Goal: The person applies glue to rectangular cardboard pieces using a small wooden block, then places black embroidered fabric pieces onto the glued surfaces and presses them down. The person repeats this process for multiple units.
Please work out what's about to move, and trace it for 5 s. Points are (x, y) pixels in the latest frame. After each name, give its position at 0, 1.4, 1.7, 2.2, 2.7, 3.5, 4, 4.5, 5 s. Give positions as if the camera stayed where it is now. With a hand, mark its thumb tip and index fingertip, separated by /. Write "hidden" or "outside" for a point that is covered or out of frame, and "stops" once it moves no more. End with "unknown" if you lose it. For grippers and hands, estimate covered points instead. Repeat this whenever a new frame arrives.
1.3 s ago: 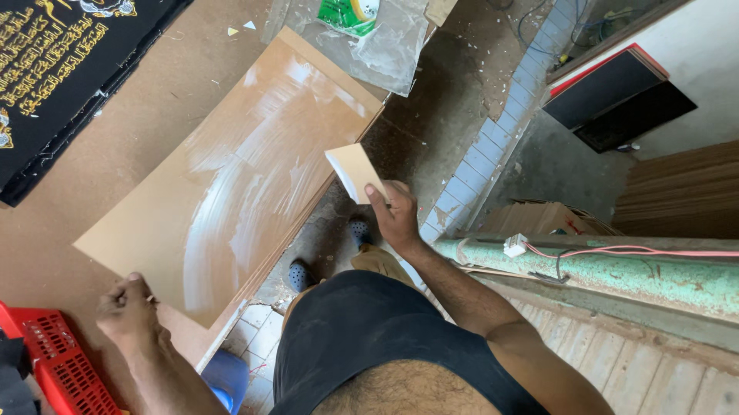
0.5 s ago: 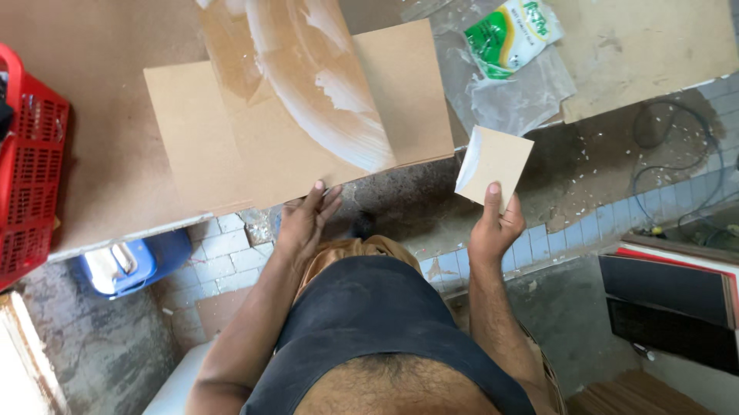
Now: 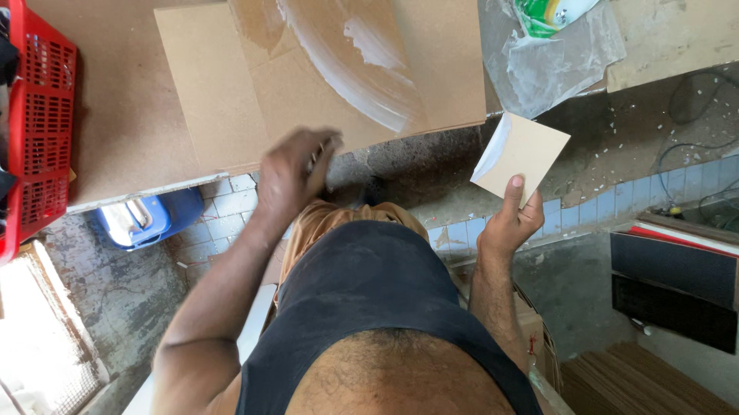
glue-smeared cardboard sheet: (329, 40) (301, 73) (290, 66) (338, 81) (336, 67) (330, 63) (328, 74) (328, 83) (329, 80)
small wooden glue spreader: (520, 158) (322, 133) (287, 179) (484, 175) (506, 102) (426, 150) (408, 125) (398, 90) (421, 24)
left hand: (337, 153)/(329, 141) (276, 120)/(301, 103) (284, 119)/(300, 101) (323, 171)/(300, 115) (251, 168)/(204, 124) (243, 162)/(226, 149) (240, 165)/(221, 157) (237, 170)/(216, 161) (233, 168)/(212, 156)
right hand: (519, 181)/(512, 174) (338, 169)/(338, 158) (321, 201)/(324, 190) (489, 196)/(485, 184) (516, 124)/(512, 113) (440, 163)/(436, 149) (435, 136)/(433, 134) (403, 123)/(400, 118) (429, 54)/(430, 46)

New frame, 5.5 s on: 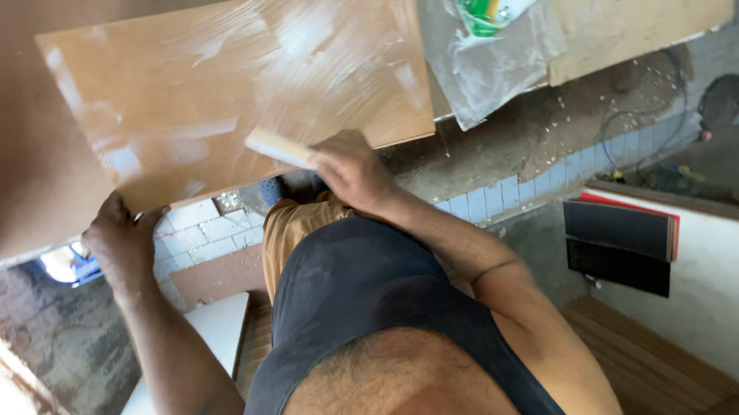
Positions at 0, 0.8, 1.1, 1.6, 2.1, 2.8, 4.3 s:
small wooden glue spreader: (283, 150) (537, 77) stops
black embroidered fabric piece: outside outside outside outside outside outside (43, 271)
left hand: (166, 211)/(142, 205) (156, 216)/(132, 213) (152, 218)/(133, 214) (155, 214)/(132, 217) (107, 228)/(48, 212) outside (165, 320)/(152, 287)
right hand: (325, 161)/(324, 155) (415, 147)/(432, 124) (409, 137)/(427, 120) (405, 142)/(426, 126) (449, 126)/(489, 85) (264, 185)/(270, 155) (127, 168)/(111, 152)

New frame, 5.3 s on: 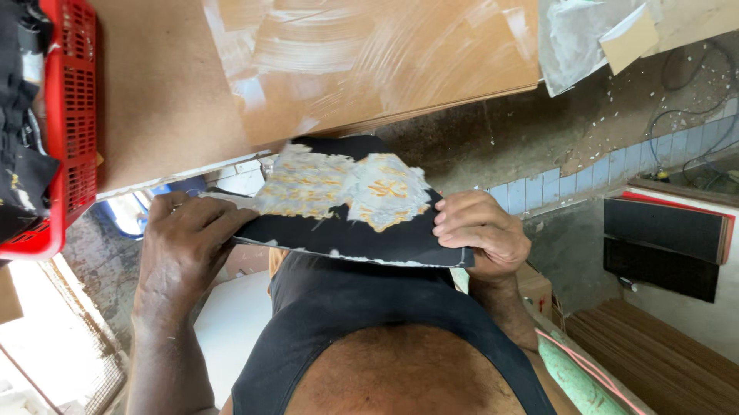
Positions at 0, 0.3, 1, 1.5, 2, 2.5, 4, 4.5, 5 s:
black embroidered fabric piece: (341, 207) (385, 198) (368, 91) (352, 59) (352, 55) (350, 56) (358, 45) (358, 59) (358, 57)
left hand: (242, 238)/(245, 216) (226, 215)/(228, 205) (161, 78)/(163, 83) (184, 12)/(177, 1) (183, 9)/outside (177, 7)/outside (190, 35)/(196, 50) (184, 54)/(201, 63) (196, 57)/(199, 76)
right hand: (435, 242)/(449, 235) (562, 174)/(566, 174) (588, 7)/(585, 14) outside outside outside outside outside/(510, 2) (526, 11)/(520, 19)

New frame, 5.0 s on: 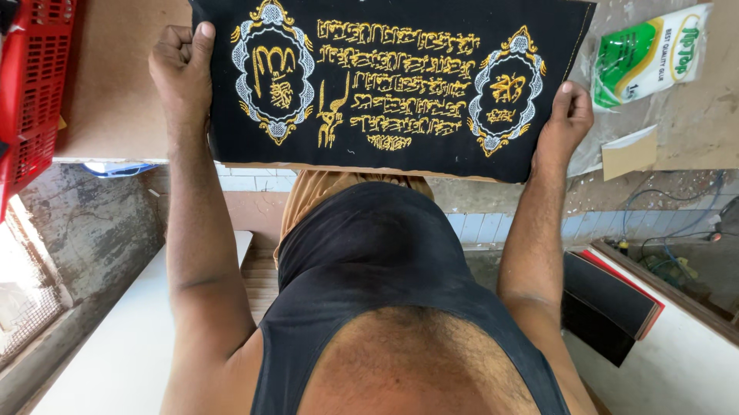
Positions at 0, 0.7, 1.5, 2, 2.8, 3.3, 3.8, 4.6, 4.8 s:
black embroidered fabric piece: (387, 81) (382, 90) (389, 88) (387, 89) (389, 95) (385, 93) (387, 99) (409, 78) (389, 67)
left hand: (205, 28)/(204, 49) (215, 140)/(204, 147) (231, 167)/(227, 177) (234, 172)/(231, 175) (218, 169)/(213, 174) (229, 172)/(215, 162) (216, 118)/(215, 130) (208, 64)/(220, 89) (190, 66)/(192, 80)
right hand: (568, 84)/(559, 87) (568, 128)/(566, 129) (518, 163)/(513, 175) (517, 165)/(512, 174) (532, 168)/(523, 184) (534, 167)/(530, 179) (548, 168)/(537, 183) (566, 156)/(562, 171) (569, 142)/(558, 154)

